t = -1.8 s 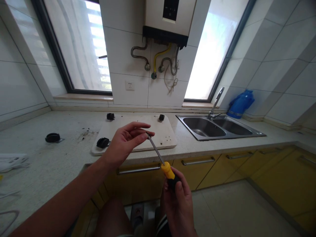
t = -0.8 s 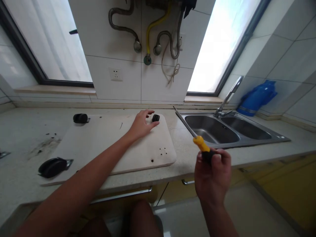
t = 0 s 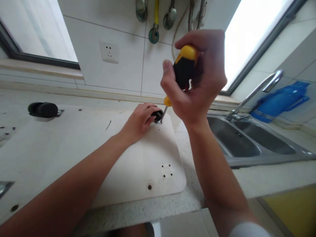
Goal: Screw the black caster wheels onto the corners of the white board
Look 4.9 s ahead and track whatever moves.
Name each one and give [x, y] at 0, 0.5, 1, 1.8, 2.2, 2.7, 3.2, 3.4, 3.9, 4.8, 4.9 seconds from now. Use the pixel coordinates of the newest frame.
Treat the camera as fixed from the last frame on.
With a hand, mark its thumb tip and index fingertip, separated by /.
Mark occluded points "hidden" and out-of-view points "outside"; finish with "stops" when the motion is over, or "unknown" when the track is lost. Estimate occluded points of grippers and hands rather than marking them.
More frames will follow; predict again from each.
yellow and black screwdriver: [177, 84] [160, 91] [159, 92] [158, 96] [157, 97] [159, 96] [164, 96] stops
black caster wheel: [157, 116] [160, 116] [159, 115] [161, 114] [162, 114] [163, 114] [162, 114] [163, 115] [163, 115] stops
left hand: [153, 116]/[161, 112] [151, 119]/[160, 114] [151, 119]/[159, 111] [151, 120]/[158, 110] [154, 123]/[158, 112] stops
right hand: [170, 64]/[174, 55] [152, 79]/[152, 70] [153, 81]/[153, 73] [153, 75]/[147, 69] [150, 75]/[145, 73] [156, 77]/[147, 73] [158, 78]/[159, 77] [160, 81]/[153, 72] [158, 78]/[156, 76] [157, 84]/[154, 72] [157, 87]/[154, 74]

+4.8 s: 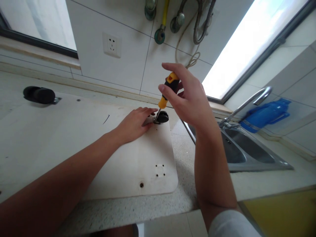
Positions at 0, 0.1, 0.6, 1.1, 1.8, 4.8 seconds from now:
yellow and black screwdriver: [165, 97] [166, 98] [167, 100] [164, 98] [162, 99] outside
left hand: [151, 122]/[158, 112] [151, 122]/[158, 112] [151, 122]/[158, 112] [150, 122]/[158, 113] [150, 122]/[158, 113] outside
right hand: [161, 84]/[160, 72] [160, 87]/[159, 74] [160, 86]/[161, 77] [158, 86]/[157, 78] [156, 91]/[157, 76] outside

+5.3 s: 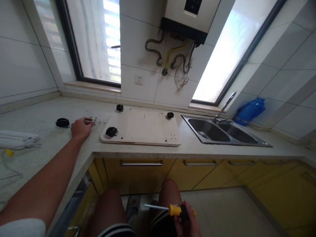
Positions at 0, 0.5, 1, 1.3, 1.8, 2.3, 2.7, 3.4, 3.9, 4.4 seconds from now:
yellow and black screwdriver: [174, 210] [182, 191] [204, 178] [204, 177] [201, 178] [201, 174] [206, 146] [173, 97] [169, 98] [169, 98]
small dark screw: [93, 122] [122, 104] [168, 140] [169, 140] [168, 142] [172, 148] [183, 127] [167, 107] [168, 114] [168, 115]
left hand: [95, 124]/[92, 123] [122, 104]/[118, 99] [171, 138]/[170, 128] [171, 139]/[171, 129] [170, 142]/[170, 132] [168, 143]/[168, 135] [175, 120]/[176, 113] [177, 127]/[182, 121] stops
right hand: [185, 202]/[183, 203] [197, 193]/[191, 190] [226, 191]/[218, 181] [226, 190]/[217, 180] [217, 193]/[216, 183] [216, 182]/[210, 177] [218, 149]/[215, 149] [171, 89]/[176, 85] [164, 92]/[167, 87] [164, 93]/[167, 88]

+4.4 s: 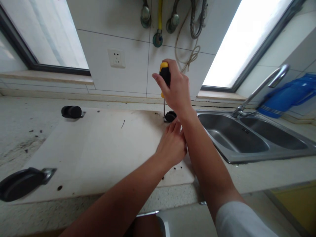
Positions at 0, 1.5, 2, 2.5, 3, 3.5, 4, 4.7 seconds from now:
right hand: [153, 73]/[159, 62] [158, 70]/[163, 61] [161, 69]/[166, 62] [160, 68]/[166, 62] [159, 70]/[165, 59] [160, 70]/[165, 61] [160, 71]/[166, 63] [163, 66]/[161, 67]

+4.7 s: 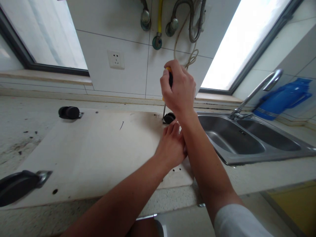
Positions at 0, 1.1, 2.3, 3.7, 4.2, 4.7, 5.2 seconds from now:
yellow and black screwdriver: [167, 89] [169, 93] [167, 95] hidden hidden [186, 131] [185, 132]
left hand: [184, 144]/[189, 129] [183, 140]/[188, 129] [184, 140]/[188, 129] [174, 127]/[171, 113] [169, 123]/[164, 114] stops
right hand: [162, 69]/[160, 69] [163, 72]/[163, 69] [168, 75]/[164, 71] unknown

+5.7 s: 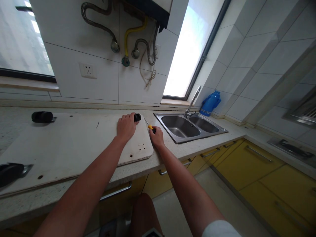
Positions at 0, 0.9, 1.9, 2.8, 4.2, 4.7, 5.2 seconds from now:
left hand: [137, 121]/[134, 115] [137, 121]/[134, 116] [136, 121]/[134, 115] [135, 121]/[133, 114] outside unknown

